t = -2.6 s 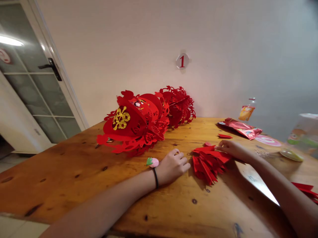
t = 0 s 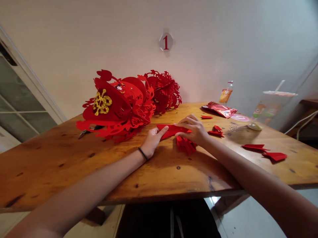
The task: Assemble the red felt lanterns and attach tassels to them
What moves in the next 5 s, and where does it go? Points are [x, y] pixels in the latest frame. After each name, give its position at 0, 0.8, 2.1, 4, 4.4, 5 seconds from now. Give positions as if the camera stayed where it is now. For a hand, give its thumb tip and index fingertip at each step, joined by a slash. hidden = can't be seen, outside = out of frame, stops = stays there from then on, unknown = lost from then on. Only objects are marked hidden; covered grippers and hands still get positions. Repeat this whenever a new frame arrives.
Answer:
long folded red felt tassel: [172, 131] [172, 124] [172, 124] [201, 110] [205, 111] [204, 112]
left hand: [168, 126]/[169, 130] [167, 127]/[171, 128] [172, 131]/[172, 128] [168, 130]/[169, 130] [179, 150]/[182, 150] [182, 155]/[187, 148]
right hand: [177, 135]/[173, 125] [177, 130]/[172, 119] [176, 127]/[175, 128] [203, 107]/[202, 112] stops

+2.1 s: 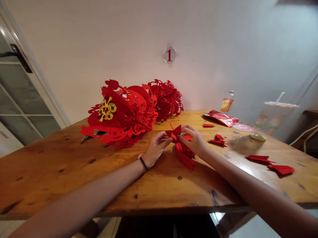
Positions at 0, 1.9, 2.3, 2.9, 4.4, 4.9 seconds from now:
long folded red felt tassel: [174, 134] [203, 120] [207, 120] [206, 122] hidden hidden
left hand: [174, 139]/[174, 136] [170, 138]/[171, 138] [181, 160]/[184, 159] [184, 164]/[189, 157] [171, 144]/[168, 146] [173, 144]/[169, 146]
right hand: [178, 136]/[177, 136] [205, 116]/[204, 120] stops

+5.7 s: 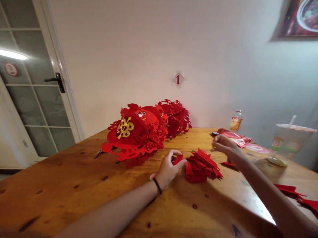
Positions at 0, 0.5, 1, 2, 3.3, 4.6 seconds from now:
left hand: [186, 159]/[181, 156] [183, 156]/[182, 153] [182, 154]/[181, 154] [182, 154]/[181, 157] [182, 158]/[181, 158] [186, 158]/[182, 161]
right hand: [211, 144]/[215, 143] [185, 153]/[190, 153] [185, 154]/[191, 154] [186, 155]/[186, 152] [185, 158]/[187, 155] [184, 159]/[183, 158]

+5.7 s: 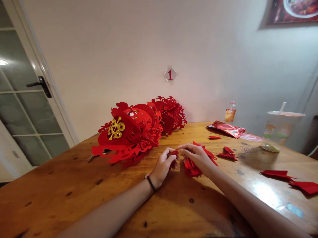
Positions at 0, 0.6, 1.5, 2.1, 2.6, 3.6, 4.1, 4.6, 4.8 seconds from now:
red felt lantern with gold emblem: [129, 133] [129, 133] [129, 133] [129, 133] [129, 133] [140, 137] [145, 135] stops
small red felt tassel: [173, 154] [172, 154] [172, 155] [172, 156] [180, 155] [170, 141] [171, 143] stops
left hand: [177, 155]/[177, 155] [177, 153]/[178, 154] [177, 155]/[179, 155] [177, 155]/[179, 155] [156, 137]/[164, 134] [166, 131]/[169, 132] [170, 131]/[174, 131] [165, 134]/[162, 135] [167, 136]/[165, 137]
right hand: [180, 150]/[177, 149] [180, 150]/[180, 152] [182, 149]/[186, 147] [182, 149]/[185, 147] [182, 142]/[181, 143] [172, 134]/[171, 135] [171, 136]/[171, 137] stops

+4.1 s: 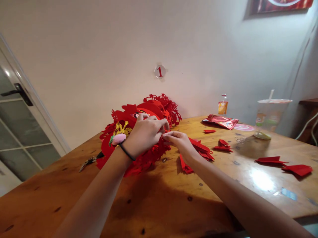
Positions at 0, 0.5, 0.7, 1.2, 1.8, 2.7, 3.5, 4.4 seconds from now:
small red felt tassel: [164, 142] [163, 143] [163, 144] [165, 145] [166, 145] [168, 149] [162, 152] [165, 146]
left hand: [161, 130]/[166, 129] [157, 134]/[154, 135] [159, 135]/[157, 136] [157, 134]/[161, 137] [162, 136]/[161, 135] stops

